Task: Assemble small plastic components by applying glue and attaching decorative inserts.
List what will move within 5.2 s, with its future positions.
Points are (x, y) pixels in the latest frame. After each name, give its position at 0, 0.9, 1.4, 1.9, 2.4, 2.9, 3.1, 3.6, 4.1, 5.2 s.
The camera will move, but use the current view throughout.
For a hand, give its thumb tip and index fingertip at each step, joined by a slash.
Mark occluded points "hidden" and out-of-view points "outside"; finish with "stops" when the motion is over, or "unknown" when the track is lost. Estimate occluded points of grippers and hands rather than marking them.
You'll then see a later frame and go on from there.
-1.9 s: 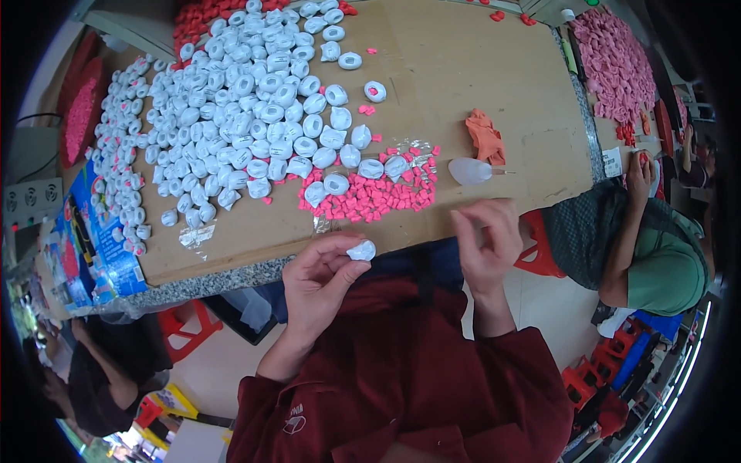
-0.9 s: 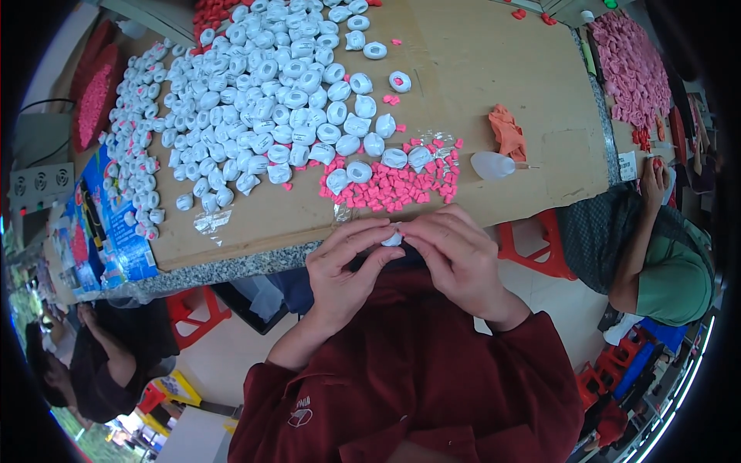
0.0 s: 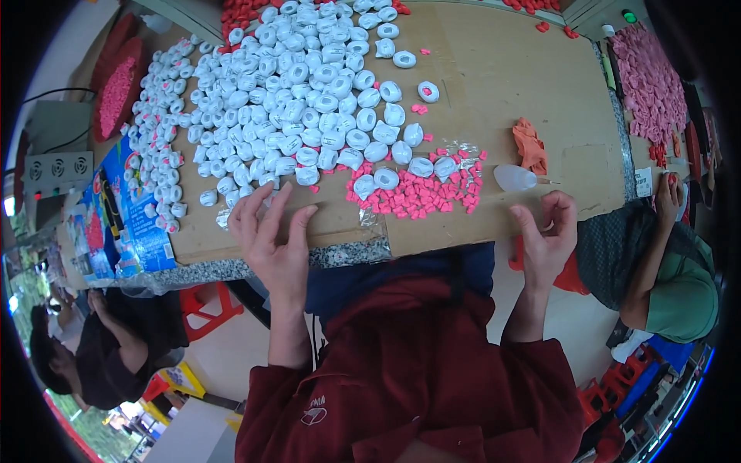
translucent glue applicator bottle: (514, 178) (477, 253) (467, 249) (469, 249) (528, 187) (525, 178) stops
small nozzle cap with needle tip: (538, 181) (436, 237) (423, 240) (425, 239) (493, 208) (550, 179) (550, 179) (550, 179) (550, 179) hidden
small white plastic shell: (367, 236) (272, 206) stops
small white plastic shell: hidden (367, 213) (379, 225) (375, 221) (388, 233) (403, 242) (406, 242) (416, 238) (423, 245) hidden
tiny pink insert: (369, 238) (273, 211) (273, 211) (273, 211) (273, 211) (273, 211) (273, 211) (273, 211) (273, 211) hidden
tiny pink insert: hidden hidden hidden hidden hidden hidden (465, 204) (438, 247) (430, 248) hidden
left hand: (305, 208)/(289, 190) (367, 228)/(364, 198) (377, 238)/(370, 211) (376, 234)/(368, 209) (385, 248)/(381, 216) (400, 254)/(398, 226) (404, 255)/(401, 227) (415, 253)/(410, 226) (419, 258)/(421, 233) (292, 209)/(283, 198)
right hand: (522, 204)/(539, 199) (461, 263)/(473, 224) (449, 262)/(455, 229) (453, 260)/(456, 229) (516, 197)/(533, 178) (471, 218)/(477, 210) (473, 211)/(477, 201) (445, 253)/(444, 241) (435, 249)/(438, 235) (564, 192)/(567, 178)

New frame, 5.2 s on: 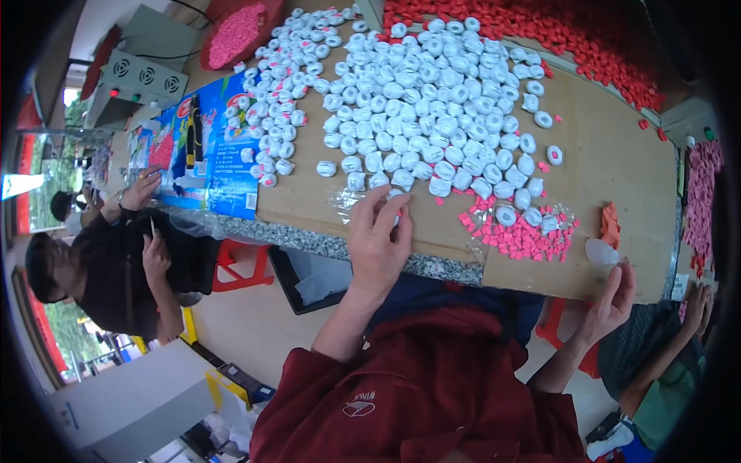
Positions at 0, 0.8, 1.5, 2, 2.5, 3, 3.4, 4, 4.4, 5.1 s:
translucent glue applicator bottle: (601, 252) (601, 252) (574, 294) (564, 297) (562, 276) (562, 276) (549, 271) (555, 289) (559, 294) (449, 260)
small nozzle cap with needle tip: hidden hidden hidden (544, 274) (543, 251) (556, 253) (566, 254) hidden hidden hidden
small white plastic shell: (326, 169) (324, 168) (474, 253) (404, 200) (281, 142) hidden hidden hidden hidden hidden
left hand: (403, 210)/(402, 198) (325, 175)/(323, 159) (467, 259)/(470, 234) (405, 211)/(394, 185) (288, 151)/(273, 135) (529, 300)/(541, 257) (535, 287)/(545, 253) (524, 301)/(533, 279) (527, 308)/(540, 291) (452, 276)/(450, 237)
right hand: (619, 272)/(624, 261) (584, 270)/(619, 243) (554, 302)/(572, 275) (543, 308)/(556, 274) (546, 282)/(560, 254) (544, 288)/(560, 253) (580, 280)/(578, 252) (551, 265)/(566, 293) (547, 285)/(566, 305) (534, 120)/(551, 131)

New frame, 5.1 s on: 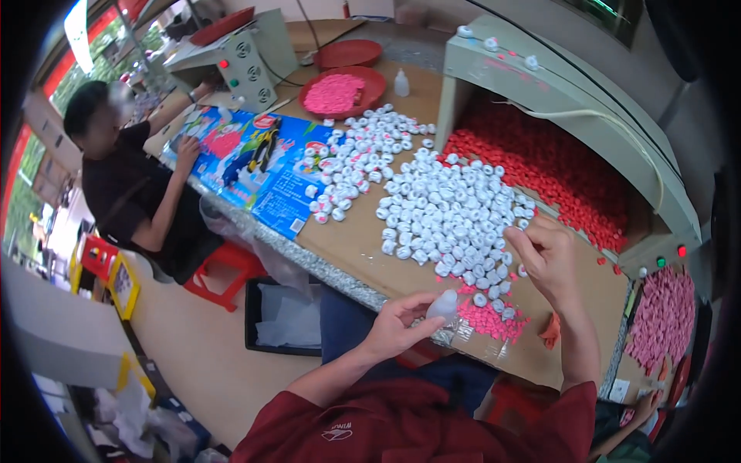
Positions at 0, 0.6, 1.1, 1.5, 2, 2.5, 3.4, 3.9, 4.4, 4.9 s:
translucent glue applicator bottle: (442, 308) (290, 268) (283, 262) (282, 260) (282, 257) (279, 262) (357, 304) (380, 313) (386, 313) (402, 316)
black and yellow pliers: (263, 150) (263, 150) (263, 150) (268, 154) (269, 151) (270, 110) (403, 324) (423, 339) (423, 339) (428, 347)
small nozzle cap with needle tip: hidden (289, 255) (283, 251) (281, 248) (280, 245) (274, 250) (363, 284) (396, 297) (401, 297) (417, 303)
left hand: (439, 324)/(445, 297) (294, 277)/(288, 260) (286, 270)/(280, 255) unknown
right hand: (515, 234)/(523, 243) (264, 149)/(278, 139) (263, 154)/(280, 142) (269, 137)/(287, 128) (268, 144)/(286, 131) (290, 86)/(291, 92) (407, 368)/(401, 345) (424, 381)/(423, 350) (425, 388)/(423, 347) (422, 393)/(417, 352)

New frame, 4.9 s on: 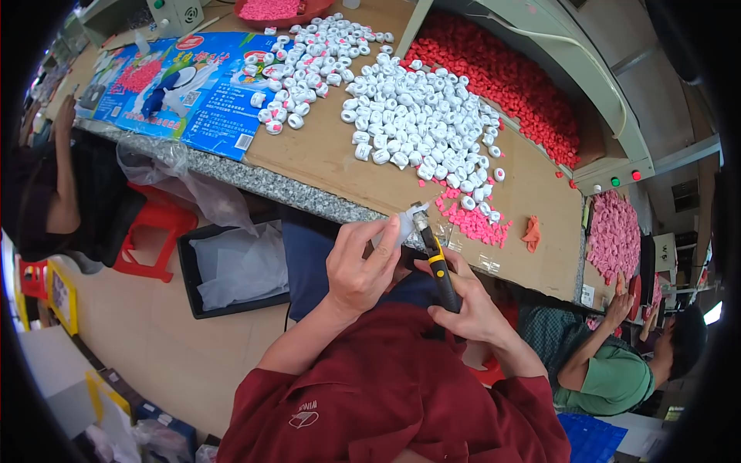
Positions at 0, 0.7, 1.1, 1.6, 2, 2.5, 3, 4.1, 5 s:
translucent glue applicator bottle: (401, 227) (394, 246) (393, 241) (393, 242) (399, 239) (407, 224) (406, 226) (391, 215) (379, 203)
black and yellow pliers: (437, 258) (436, 262) (446, 258) (446, 259) (454, 251) (464, 242) (465, 241) (525, 224) (557, 16)
small nozzle cap with needle tip: (417, 208) (411, 228) (408, 226) (414, 219) (419, 214) (425, 206) (424, 207) (392, 192) (383, 184)
left hand: (383, 241)/(399, 217) (404, 252)/(402, 240) (396, 242)/(391, 232) (404, 243)/(399, 237) (427, 241)/(415, 215) (422, 230)/(411, 211) (430, 244)/(419, 211) (394, 218)/(402, 201) (387, 209)/(391, 188)
right hand: (436, 314)/(420, 268) (448, 302)/(435, 284) (452, 298)/(446, 269) (444, 289)/(453, 271) (450, 286)/(457, 265) (459, 277)/(464, 257) (462, 277)/(467, 255) (514, 257)/(525, 252) (544, 11)/(567, 20)

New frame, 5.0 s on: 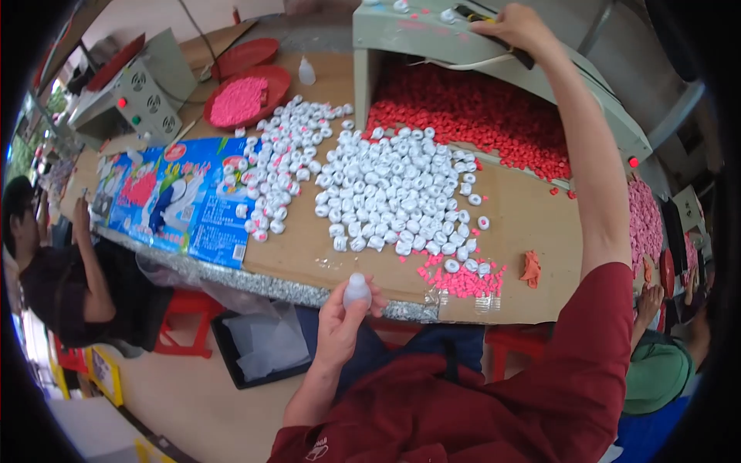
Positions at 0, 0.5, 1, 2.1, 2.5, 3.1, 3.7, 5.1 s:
translucent glue applicator bottle: (357, 294) (361, 292) (332, 299) (294, 302) (265, 312) (227, 330) (271, 315) (287, 302)
white glue refill bottle: hidden hidden (172, 227) (172, 227) (172, 227) (180, 237) (274, 289) (274, 291)
small nozzle cap with needle tip: (357, 277) (367, 272) (332, 283) (288, 248) stops
left hand: (363, 299)/(367, 276) (370, 300)/(364, 274) (336, 307)/(338, 283) (299, 304)/(300, 282) (272, 314)/(264, 300) (233, 330)/(223, 319) (281, 318)/(270, 300) (297, 305)/(287, 285)
right hand: (476, 30)/(505, 26) (364, 295)/(369, 271) (333, 301)/(328, 279) (297, 251)/(294, 241) (283, 242)/(278, 220) (180, 246)/(184, 232) (297, 282)/(269, 270) (313, 283)/(282, 261)

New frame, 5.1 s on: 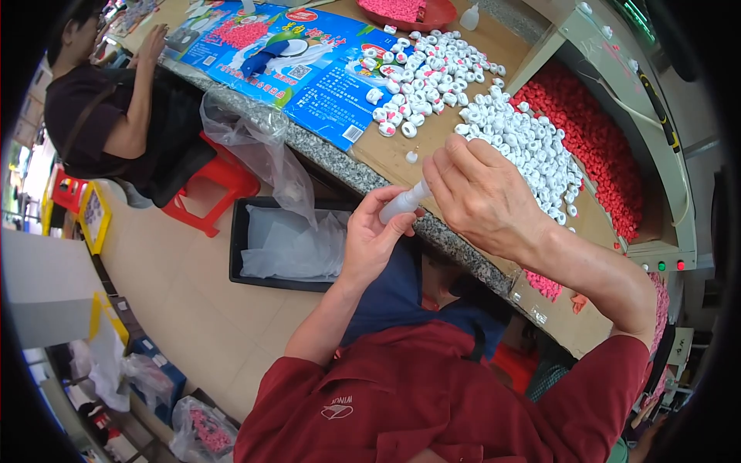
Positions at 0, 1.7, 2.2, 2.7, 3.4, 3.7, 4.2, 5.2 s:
translucent glue applicator bottle: (398, 207) (402, 194) (407, 191) (406, 185) (364, 171) (361, 159) (377, 167) (461, 230)
white glue refill bottle: (426, 186) (445, 167) (452, 165) (462, 159) (474, 19) (473, 21) (477, 22) (499, 25)
small nozzle cap with needle tip: (411, 156) (411, 156) (411, 156) (411, 156) (411, 156) (411, 156) (411, 156) (499, 220)
left hand: (410, 215)/(406, 190) (414, 203)/(409, 180) (418, 200)/(414, 177) (418, 195)/(414, 169) (371, 177)/(367, 156) (366, 163)/(364, 144) (381, 172)/(377, 151) (463, 239)/(470, 216)
right hand: (459, 200)/(442, 161) (469, 173)/(456, 156) (472, 174)/(462, 156) (462, 179)/(457, 159) (466, 26)/(477, 25) (458, 30)/(470, 33) (503, 73)/(504, 63) (490, 234)/(486, 216)

